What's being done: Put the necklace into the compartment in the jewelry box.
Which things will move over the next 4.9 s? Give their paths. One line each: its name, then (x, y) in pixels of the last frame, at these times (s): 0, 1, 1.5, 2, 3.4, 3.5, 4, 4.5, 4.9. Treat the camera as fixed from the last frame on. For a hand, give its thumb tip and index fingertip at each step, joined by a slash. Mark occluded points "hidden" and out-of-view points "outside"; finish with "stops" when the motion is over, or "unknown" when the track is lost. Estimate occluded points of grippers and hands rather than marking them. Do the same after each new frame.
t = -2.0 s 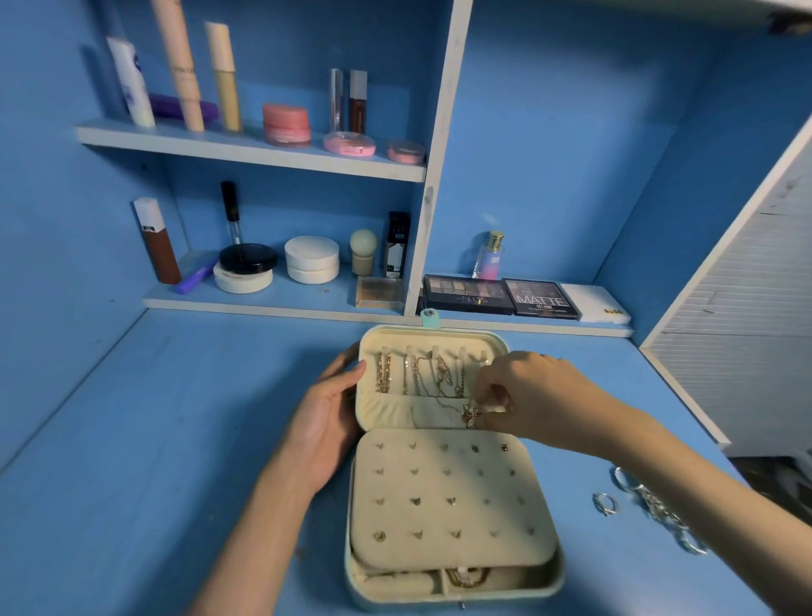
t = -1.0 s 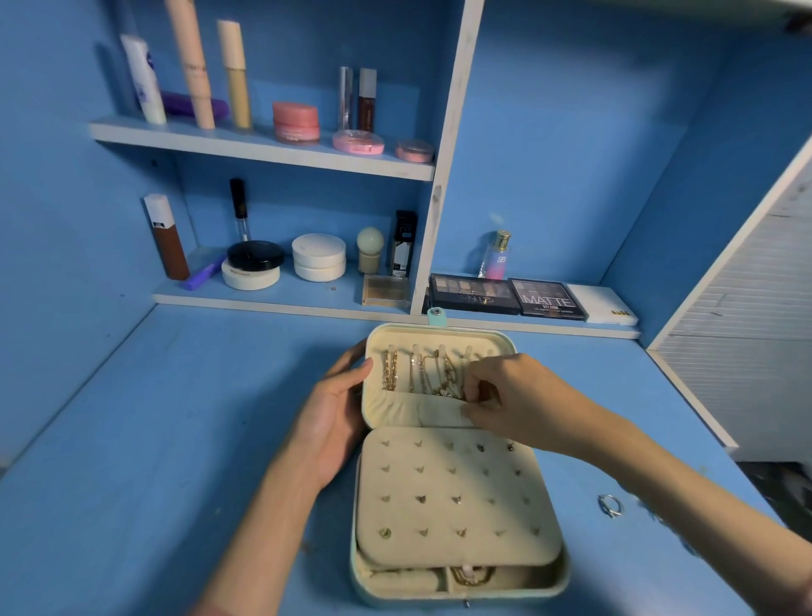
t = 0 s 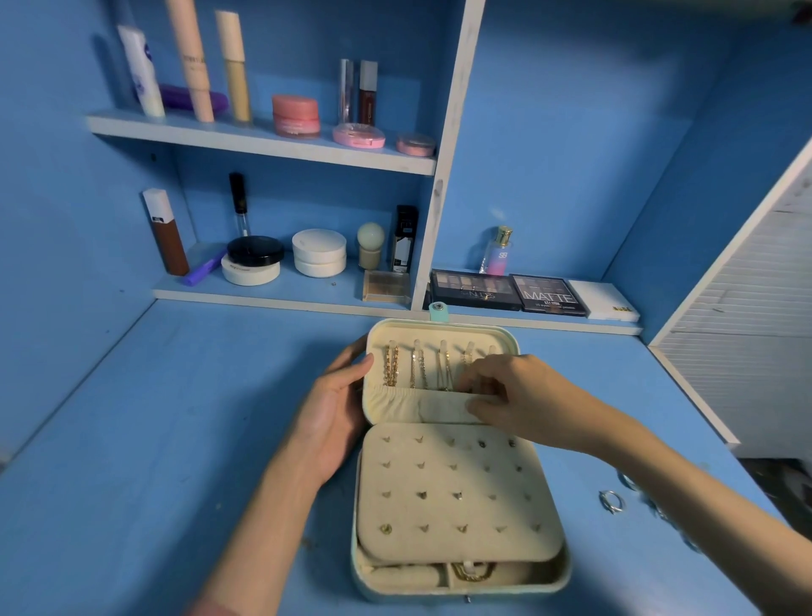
left hand: (380, 362)/(391, 334) (379, 362)/(391, 336) (379, 362)/(390, 334) (380, 361)/(391, 335) (404, 348)/(392, 325) (398, 340)/(391, 323) (397, 315)/(390, 317) (430, 329)/(413, 308) (426, 316)/(410, 310)
right hand: (476, 399)/(466, 400) (472, 403)/(443, 401) (475, 391)/(448, 389) (483, 351)/(480, 337) (473, 325)/(497, 327) (474, 324)/(497, 324) (476, 324)/(492, 319) (452, 322)/(476, 315) (455, 319)/(480, 315)

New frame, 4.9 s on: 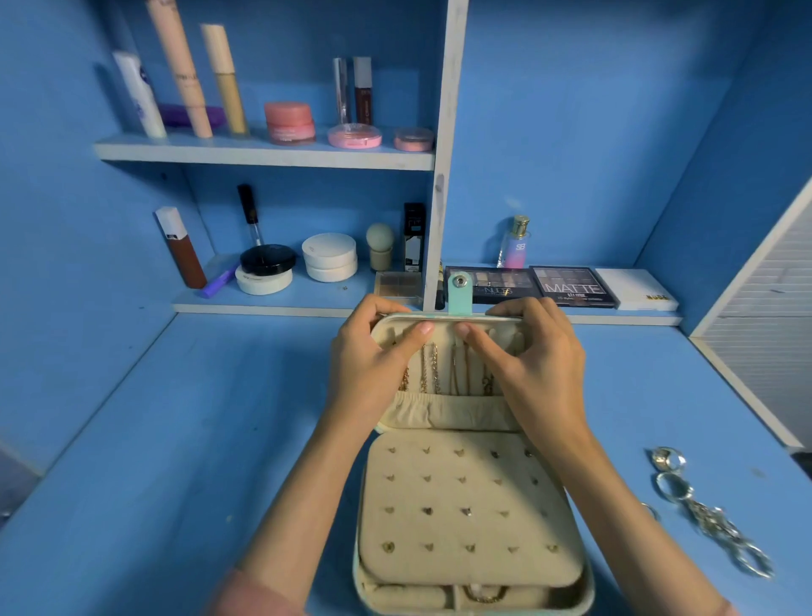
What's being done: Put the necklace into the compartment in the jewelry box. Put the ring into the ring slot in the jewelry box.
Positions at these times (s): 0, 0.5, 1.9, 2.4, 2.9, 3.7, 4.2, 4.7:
mint green jewelry box: (467, 472) (466, 478) (461, 490) (467, 479) (467, 478) (463, 483) (460, 490) (460, 490)
wide silver ring with black pattern: (667, 460) (667, 460) (667, 460) (667, 460) (667, 460) (667, 460) (643, 456) (620, 452)
silver ring with round black stone: (674, 486) (674, 486) (674, 486) (674, 486) (674, 486) (674, 486) (652, 479) (631, 472)
left hand: (430, 320)/(412, 315) (375, 367)/(384, 341) (389, 446)/(380, 432) (378, 397)/(375, 394) (375, 388)/(377, 387) (378, 392)/(370, 352) (376, 395)/(370, 362) (376, 394)/(373, 363)
right hand: (460, 322)/(488, 315) (499, 318)/(492, 317) (516, 316)/(494, 326) (522, 318)/(496, 343) (522, 324)/(494, 335) (516, 350)/(500, 327) (617, 422)/(609, 414) (601, 476)/(595, 421)

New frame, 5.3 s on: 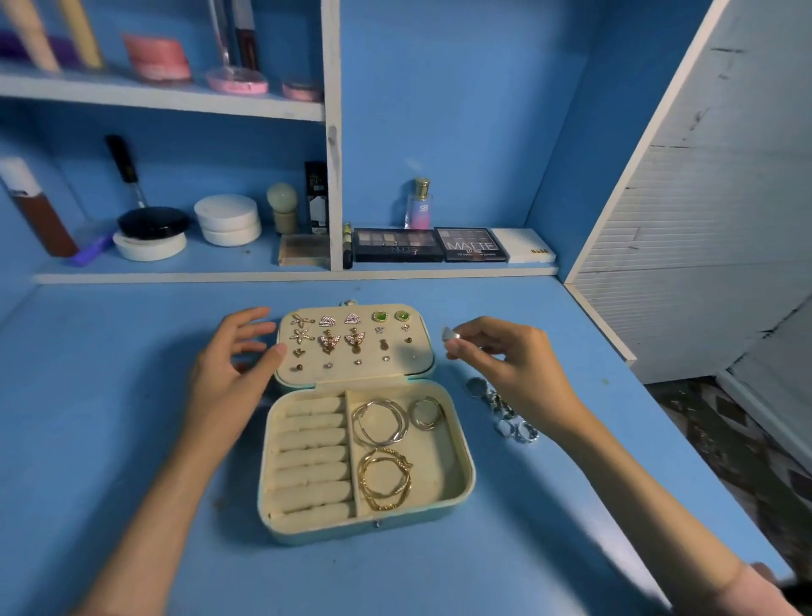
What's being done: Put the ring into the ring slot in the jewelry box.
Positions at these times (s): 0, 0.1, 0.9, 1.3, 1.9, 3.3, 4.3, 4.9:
wide silver ring with black pattern: (452, 335) (419, 344) (302, 406) (300, 404) (304, 413) (293, 412) stops
silver ring with round black stone: (478, 386) (478, 386) (478, 386) (478, 386) (477, 384) (323, 404) stops
left hand: (284, 347)/(277, 312) (298, 345)/(286, 309) (298, 414)/(317, 392) (300, 414)/(317, 392) (309, 405)/(327, 385) (306, 405)/(321, 398) (305, 406)/(317, 395) (312, 402)/(327, 375)
right hand: (446, 341)/(446, 345) (416, 348)/(417, 356) (314, 406)/(295, 392) (318, 402)/(315, 387) (475, 381)/(467, 373) (333, 406)/(319, 401) (330, 410)/(310, 406) (358, 394)/(315, 396)

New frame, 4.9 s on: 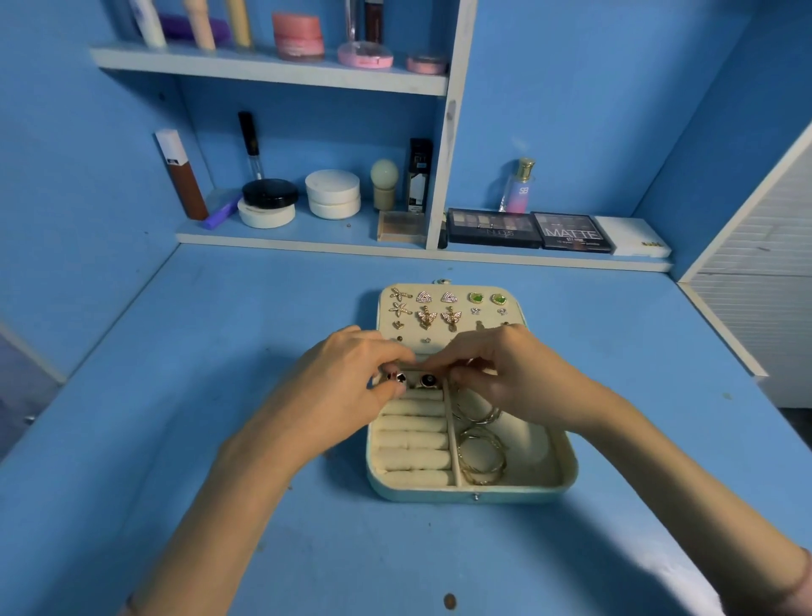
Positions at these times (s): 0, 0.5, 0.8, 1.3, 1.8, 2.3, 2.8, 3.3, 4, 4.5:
chunky ornate silver ring: (599, 398) (599, 398) (599, 398) (604, 355) (620, 348) (588, 347) (425, 407) (420, 411) (424, 410) (427, 414)
spiky ornate silver ring: (613, 410) (613, 410) (613, 410) (613, 410) (613, 408) (419, 369) (401, 402) (399, 406) (407, 410) (398, 409)
left hand: (413, 374)/(427, 350) (395, 369)/(448, 356) (398, 368)/(431, 371) (520, 376)/(540, 372) (619, 392)/(616, 379) (422, 379)/(423, 378) (396, 393)/(405, 398) (399, 397)/(403, 409) (410, 398)/(416, 410) (399, 388)/(396, 397)
right hand: (457, 371)/(417, 368) (552, 337)/(523, 337) (590, 391)/(572, 383) (605, 348)/(600, 350) (623, 354)/(616, 339) (580, 353)/(573, 339) (423, 409)/(408, 391) (414, 409)/(402, 387) (428, 408)/(416, 401) (426, 407)/(413, 399)

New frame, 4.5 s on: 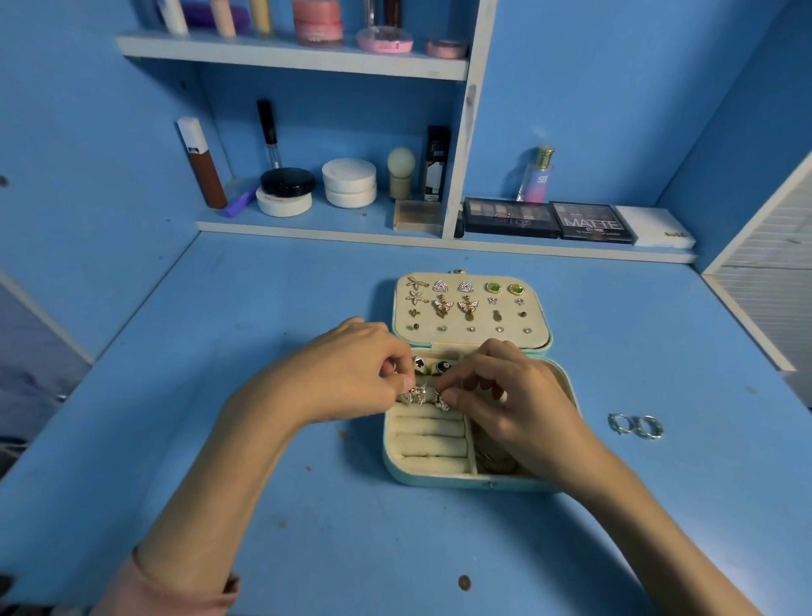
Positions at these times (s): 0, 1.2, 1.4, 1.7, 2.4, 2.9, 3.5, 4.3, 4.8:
thick silver band ring: (648, 427) (648, 427) (648, 427) (644, 356) (550, 356) (444, 426) stops
thin silver ring: (620, 423) (620, 423) (620, 423) (586, 407) (488, 361) (414, 419) (419, 422) (416, 426) (414, 429)
left hand: (415, 375)/(413, 383) (506, 365)/(509, 362) (579, 377)/(591, 372) (629, 405)/(640, 388) (496, 362)/(496, 368) (425, 406)/(425, 419) (429, 416)/(424, 427) (434, 417)/(426, 423) (420, 414)/(430, 416)
right hand: (442, 393)/(429, 386) (627, 386)/(615, 374) (649, 450)/(633, 416) (640, 364)/(635, 358) (557, 364)/(543, 356) (450, 426)/(430, 417) (448, 435)/(431, 442) (450, 433)/(452, 447) (448, 431)/(436, 435)

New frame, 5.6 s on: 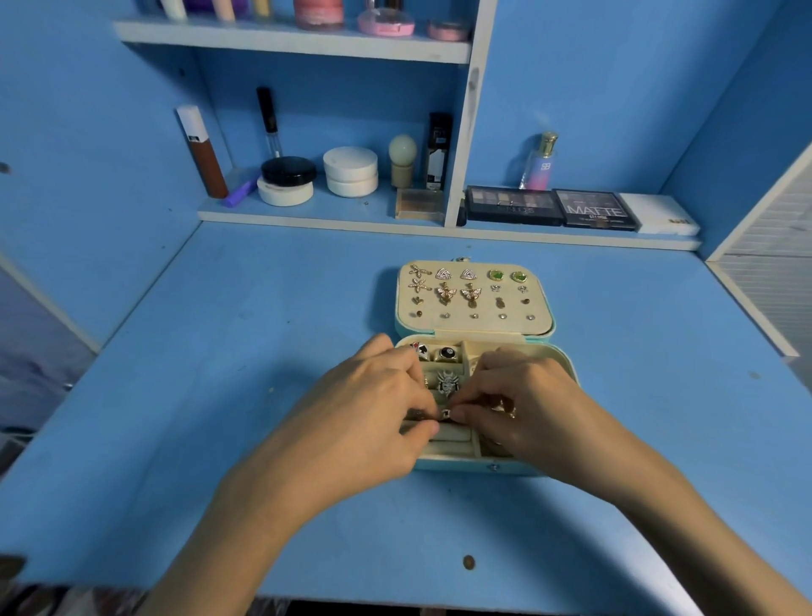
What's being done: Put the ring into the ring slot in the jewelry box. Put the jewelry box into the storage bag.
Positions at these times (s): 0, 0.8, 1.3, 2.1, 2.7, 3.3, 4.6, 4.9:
mint green jewelry box: (482, 367) (482, 367) (483, 357) (491, 299) (505, 341) (496, 345) hidden hidden
left hand: (455, 412)/(456, 409) (382, 322)/(392, 299) (403, 284)/(428, 281) (419, 199)/(432, 200) (409, 335)/(432, 299) (495, 302)/(495, 268) outside outside
right hand: (451, 412)/(441, 415) (549, 320)/(536, 298) (545, 293)/(537, 278) (564, 206)/(549, 199) (588, 356)/(560, 303) (529, 397)/(489, 348) outside outside

